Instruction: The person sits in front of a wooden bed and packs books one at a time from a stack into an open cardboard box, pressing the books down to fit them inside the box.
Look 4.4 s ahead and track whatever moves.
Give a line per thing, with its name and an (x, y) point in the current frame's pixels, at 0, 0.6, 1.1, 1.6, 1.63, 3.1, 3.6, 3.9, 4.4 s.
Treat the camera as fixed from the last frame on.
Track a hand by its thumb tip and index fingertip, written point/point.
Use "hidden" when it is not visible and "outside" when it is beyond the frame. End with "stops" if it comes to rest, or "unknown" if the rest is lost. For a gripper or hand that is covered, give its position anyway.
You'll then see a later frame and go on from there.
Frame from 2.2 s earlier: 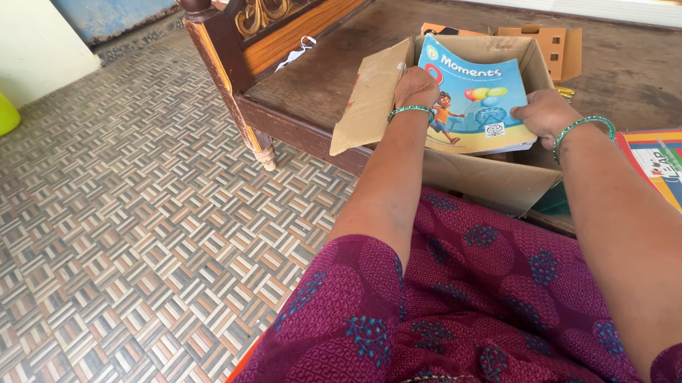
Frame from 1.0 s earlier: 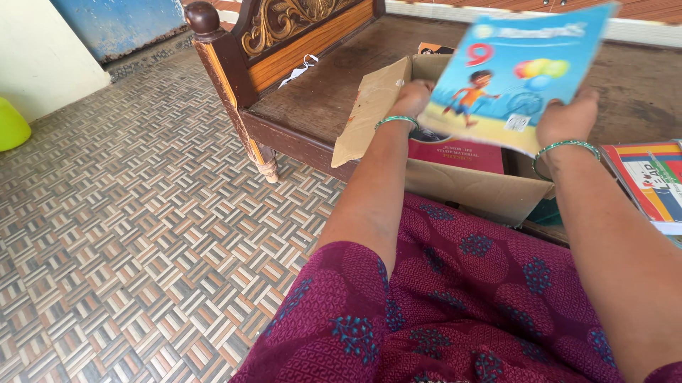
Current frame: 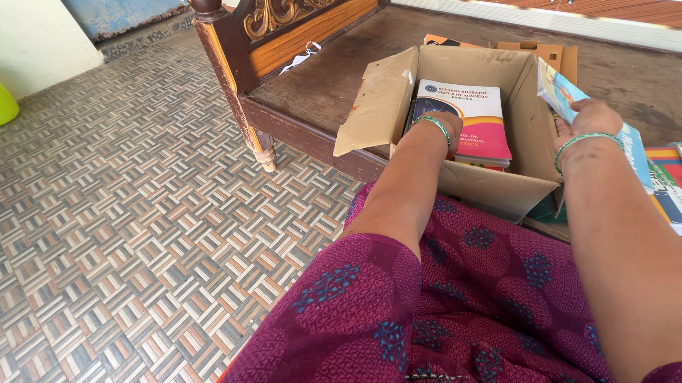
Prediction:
blue Moments textbook: (597, 122) (609, 148) (607, 144) (634, 47) (632, 34) (459, 123) (460, 121) stops
left hand: (448, 159)/(447, 145) (450, 161)/(439, 146) (452, 163)/(436, 146) (444, 145)/(435, 140) (443, 140)/(435, 136) (438, 165)/(438, 132) (434, 154)/(438, 127) (437, 151)/(436, 123) (443, 149)/(434, 138)
right hand: (582, 99)/(583, 101) (586, 127)/(578, 126) (588, 149)/(582, 150) (646, 65)/(635, 68) (646, 56)/(636, 59) (475, 177)/(484, 139) (481, 173)/(508, 149) (485, 170)/(498, 131) (479, 159)/(491, 129)

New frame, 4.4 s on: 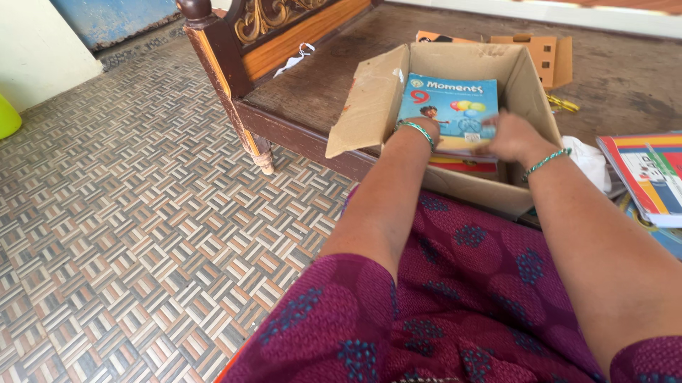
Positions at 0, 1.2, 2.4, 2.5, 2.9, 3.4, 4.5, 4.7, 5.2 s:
green and blue notebook with tree cover: hidden outside outside outside outside (506, 91) (453, 130) (451, 133) (453, 127)
left hand: (438, 145)/(429, 134) (607, 215)/(600, 208) (648, 192)/(633, 172) (660, 177)/(632, 149) (674, 108)/(665, 123) (476, 71)/(457, 30) (419, 108)/(417, 106) (419, 125)/(419, 120) (420, 124)/(417, 114)
right hand: (475, 154)/(485, 123) (632, 197)/outside outside outside outside (555, 121)/(549, 106) (488, 142)/(493, 135) stops

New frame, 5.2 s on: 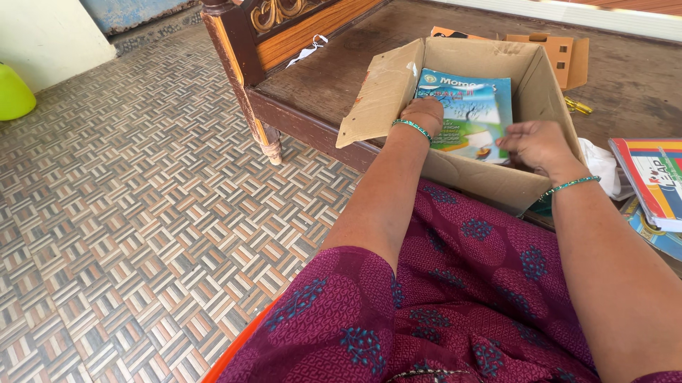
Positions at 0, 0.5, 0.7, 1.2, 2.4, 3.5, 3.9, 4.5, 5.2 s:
green and blue notebook with tree cover: (464, 123) (453, 125) (452, 126) (450, 123) stops
colourful LEAP notebook: (655, 177) (655, 177) (655, 177) (655, 177) outside outside outside (586, 56) (490, 40)
left hand: (431, 119)/(428, 109) (444, 143)/(432, 124) (452, 154)/(434, 128) (464, 163)/(443, 142) (657, 206)/(641, 200) (681, 140)/(665, 139) (598, 95)/(599, 94) (505, 75)/(505, 66) (429, 70)/(429, 52)
right hand: (496, 142)/(501, 132) (490, 153)/(483, 136) (489, 156)/(481, 138) (487, 152)/(479, 142) (667, 199)/outside outside outside (610, 115)/(624, 93) (528, 97)/(541, 79)

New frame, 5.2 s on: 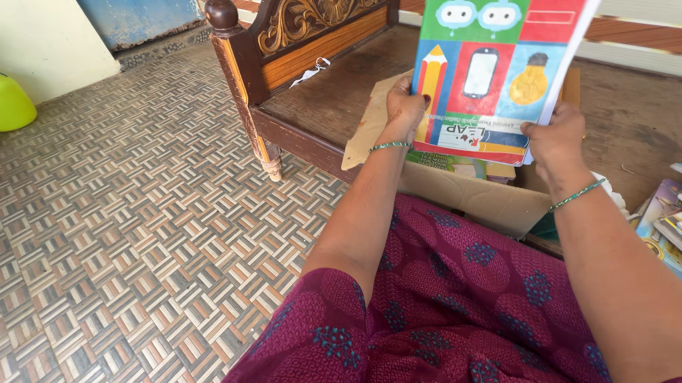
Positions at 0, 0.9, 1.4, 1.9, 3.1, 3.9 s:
colourful LEAP notebook: (488, 72) (515, 123) (477, 138) (473, 139) (469, 145) (463, 139)
left hand: (428, 96)/(429, 79) (434, 107)/(442, 96) (433, 105)/(427, 91) (437, 155)/(432, 145) (444, 175)/(434, 159) (526, 155)/(505, 149)
right hand: (524, 124)/(536, 107) (556, 116)/(558, 106) (526, 135)/(523, 127) (515, 164)/(513, 143) (511, 175)/(510, 165) (622, 173)/(609, 161)

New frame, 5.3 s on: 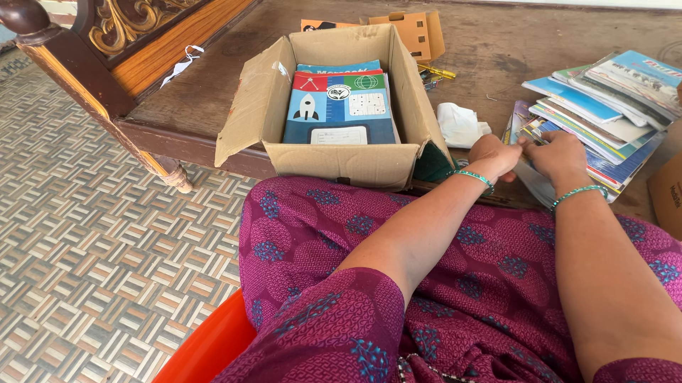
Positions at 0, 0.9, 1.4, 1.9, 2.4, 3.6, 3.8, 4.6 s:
purple Mathematics book: (530, 154) (529, 119) (564, 65) (490, 68) (343, 65) (338, 105) stops
left hand: (520, 145)/(507, 163) (528, 29)/(516, 58) (491, 44)/(491, 62) (425, 32)/(432, 59) (310, 42)/(316, 52) (322, 89)/(317, 83) (319, 87)/(314, 79) (331, 100)/(327, 96)
right hand: (517, 144)/(545, 137) (530, 120)/(516, 118) (580, 95)/(573, 73) (512, 106)/(526, 58) (394, 83)/(398, 86) (378, 127)/(376, 116) (378, 128)/(375, 117) (388, 125)/(381, 114)

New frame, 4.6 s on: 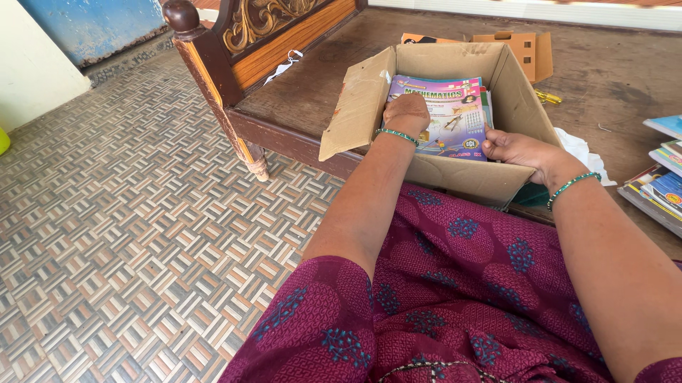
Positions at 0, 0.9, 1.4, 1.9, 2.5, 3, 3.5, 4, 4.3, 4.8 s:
stack of assorted notebooks: (659, 181) (659, 181) (659, 181) (659, 181) (659, 181) outside (665, 202) (619, 205) (627, 203) (640, 206)
left hand: (419, 112)/(415, 108) (419, 124)/(418, 122) (531, 89)/(525, 92) outside (658, 222)/(634, 206) (641, 211)/(617, 203) (599, 200)/(584, 195) (563, 199)/(549, 195) (563, 203)/(546, 194) (591, 192)/(581, 178)
right hand: (480, 144)/(471, 132) (476, 151)/(468, 151) (524, 109)/(525, 90) outside outside outside (667, 168)/outside (626, 167)/(648, 162) (669, 159)/outside outside

